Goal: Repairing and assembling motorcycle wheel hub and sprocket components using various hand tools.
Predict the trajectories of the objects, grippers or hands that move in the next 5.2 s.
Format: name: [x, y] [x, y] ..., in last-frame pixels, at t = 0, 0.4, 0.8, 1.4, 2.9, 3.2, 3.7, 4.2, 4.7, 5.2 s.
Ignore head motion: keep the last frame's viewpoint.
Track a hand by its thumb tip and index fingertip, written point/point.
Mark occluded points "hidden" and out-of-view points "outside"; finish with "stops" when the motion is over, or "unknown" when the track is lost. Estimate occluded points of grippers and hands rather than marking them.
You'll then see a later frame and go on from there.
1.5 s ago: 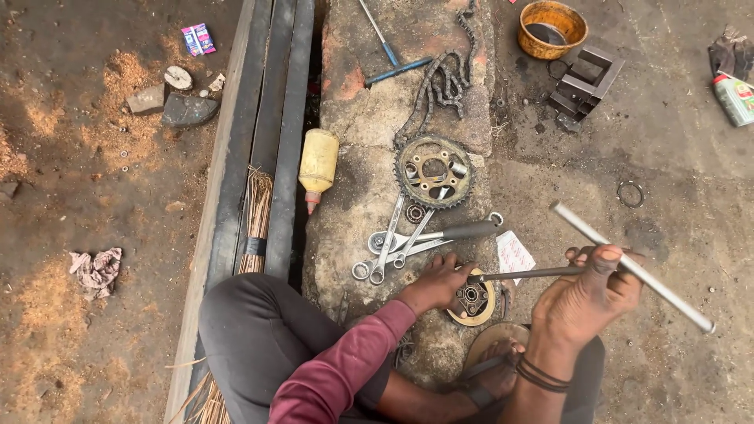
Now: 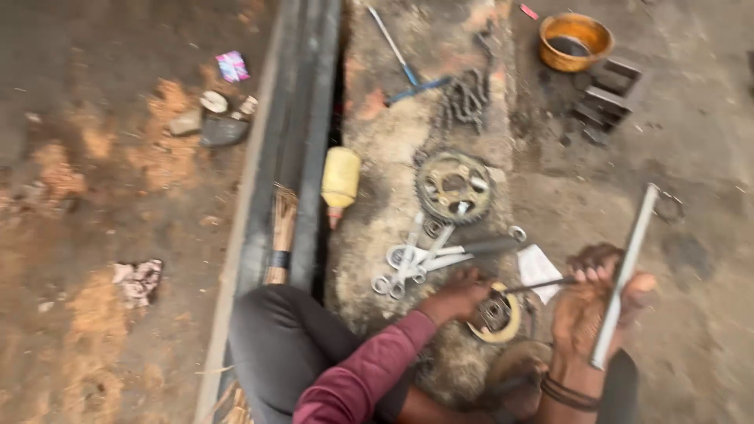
silver T-handle socket wrench: [586, 278] [590, 274] [588, 254] [592, 252] [621, 263] [603, 262] [615, 303] [583, 330] [591, 317] [614, 323]
round clutch hub with tan ring: [494, 313] [491, 312] [495, 307] [501, 304] [488, 289] [502, 302] [509, 306] stops
left hand: [480, 332]/[494, 276] [477, 347]/[494, 277] [490, 346]/[489, 273] [503, 340]/[490, 272] [470, 284]/[483, 288] [497, 295]/[512, 285] [491, 322]/[512, 303] [494, 334]/[518, 297] [492, 331]/[517, 298] [490, 333]/[510, 294]
right hand: [648, 291]/[596, 287] [626, 260]/[609, 270] [607, 235]/[589, 221] [598, 229]/[601, 213] [593, 254]/[578, 222] [582, 254]/[568, 232] [626, 312]/[633, 256] [564, 302]/[589, 294] [659, 351]/[570, 305] [589, 297]/[603, 306]

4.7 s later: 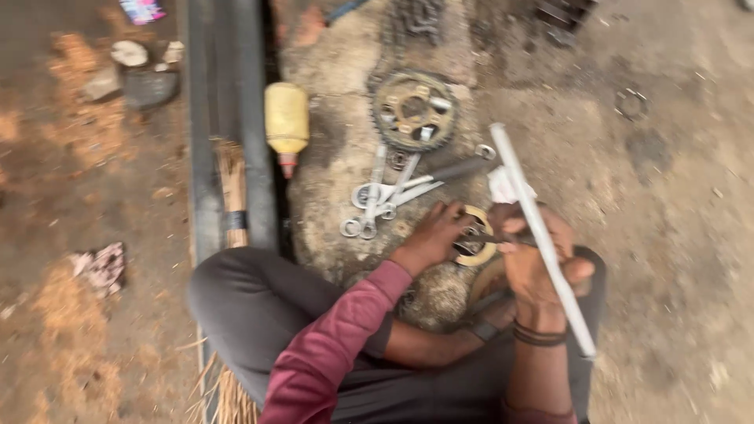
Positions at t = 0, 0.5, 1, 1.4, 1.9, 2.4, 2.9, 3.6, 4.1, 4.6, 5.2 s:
silver T-handle socket wrench: [530, 240] [556, 238] [548, 206] [564, 205] [563, 210] [538, 235] [582, 216] [574, 217] [569, 210] [552, 226] [553, 221]
left hand: [454, 256]/[473, 220] [452, 258]/[466, 218] [453, 258]/[468, 214] [452, 259]/[468, 213] [454, 259]/[468, 213] [450, 257]/[466, 211] [448, 253]/[466, 210] [448, 253]/[466, 209] [456, 242]/[461, 223] [455, 239]/[458, 228] [448, 233]/[454, 230]
right hand: [594, 264]/[510, 230] [530, 217]/[545, 222] [555, 218]/[536, 191] [641, 194]/[578, 197] [614, 190]/[578, 217] [643, 254]/[542, 249] [597, 198]/[598, 213] [603, 205]/[592, 206] [630, 211]/[590, 217] [634, 251]/[564, 227] [628, 209]/[591, 222]

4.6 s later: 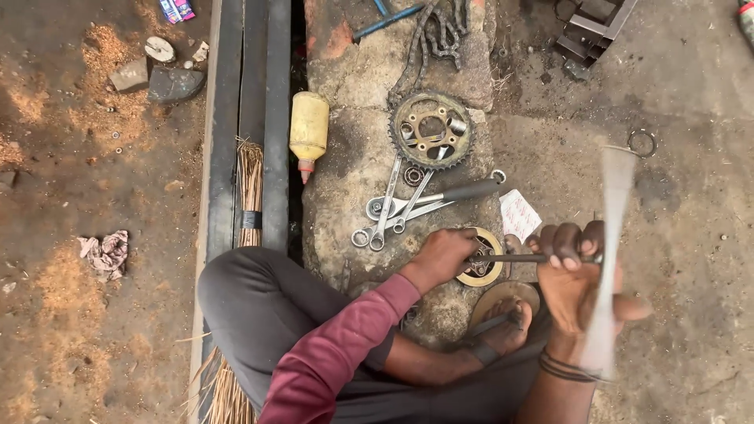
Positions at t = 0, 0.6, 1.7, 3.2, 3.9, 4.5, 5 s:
silver T-handle socket wrench: [571, 258] [571, 254] [577, 255] [576, 244] [591, 243] [584, 255] [595, 234]
left hand: [466, 263]/[470, 253] [459, 257]/[465, 254] [460, 255]/[473, 244] [470, 287]/[473, 222] [473, 290]/[473, 219] [478, 290]/[471, 218] [480, 287]/[475, 216]
right hand: [652, 291]/[584, 260] [647, 250]/[610, 258] [621, 263]/[602, 257] [660, 246]/[597, 249] [680, 285]/[612, 254] [641, 244]/[615, 256] [650, 234]/[644, 210]

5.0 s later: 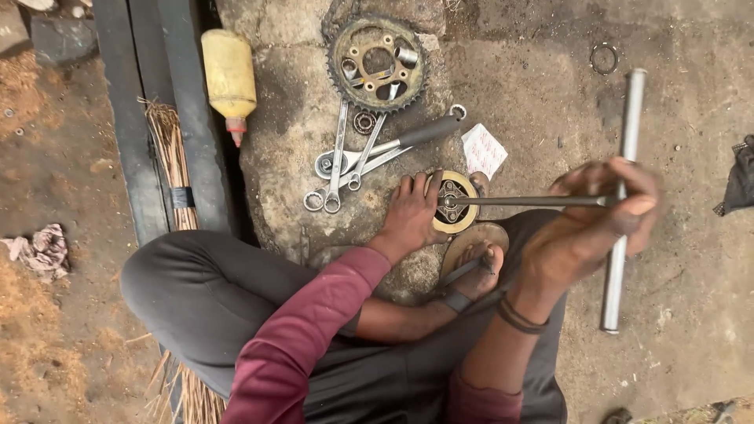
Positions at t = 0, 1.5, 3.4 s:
silver T-handle socket wrench: [568, 201] [584, 188] [656, 221]
left hand: [444, 244]/[435, 169] [472, 230]/[483, 216] [457, 232]/[479, 197]
right hand: [628, 202]/[621, 170] [577, 159]/[614, 177] [708, 181]/[724, 198]

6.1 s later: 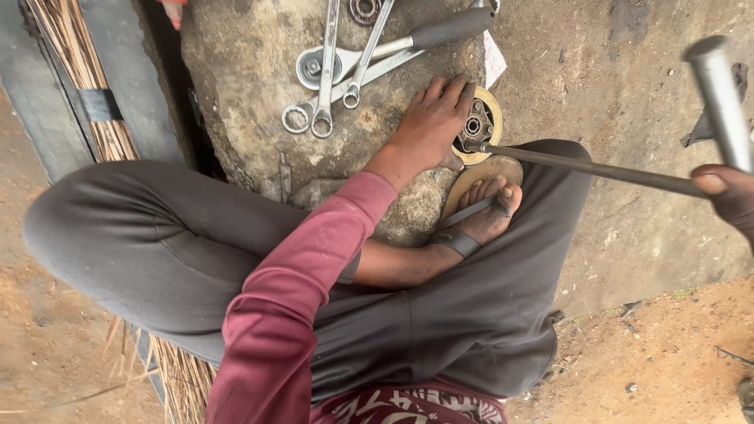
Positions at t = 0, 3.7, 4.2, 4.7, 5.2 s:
silver T-handle socket wrench: [660, 181] hidden hidden [655, 195] [631, 176]
round clutch hub with tan ring: [470, 125] [498, 196] [452, 107] [415, 139] [422, 144]
left hand: [452, 168]/[470, 84] [503, 178]/[505, 148] [459, 84]/[455, 49] [424, 118]/[425, 99] [442, 123]/[454, 102]

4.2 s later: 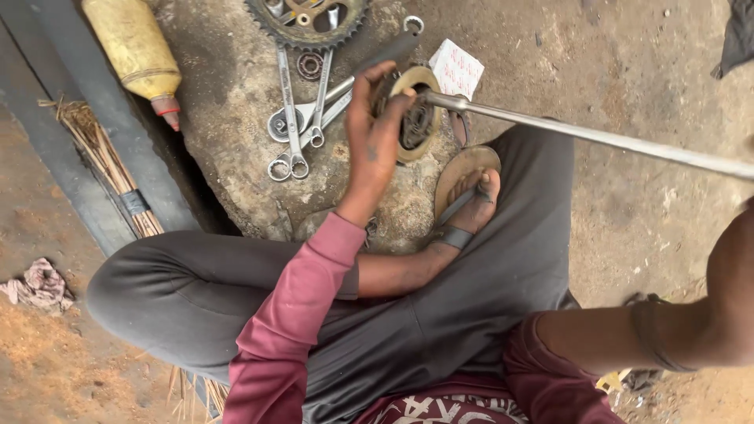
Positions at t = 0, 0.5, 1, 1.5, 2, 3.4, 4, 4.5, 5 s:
silver T-handle socket wrench: hidden [629, 124] [590, 115] [591, 98] [572, 100] [555, 97] [544, 81] [534, 89] [516, 90]
round clutch hub with tan ring: [411, 114] [409, 150] [404, 153] [405, 150] [399, 145] [398, 144] [396, 142] [396, 147] [400, 147]
left hand: [407, 94]/[395, 66] [409, 129]/[406, 113] [415, 130]/[420, 108] [443, 141]/[453, 121] [447, 141]/[448, 122] [434, 146]/[449, 114] [425, 142]/[442, 109] [429, 141]/[449, 115] [427, 148]/[442, 111]

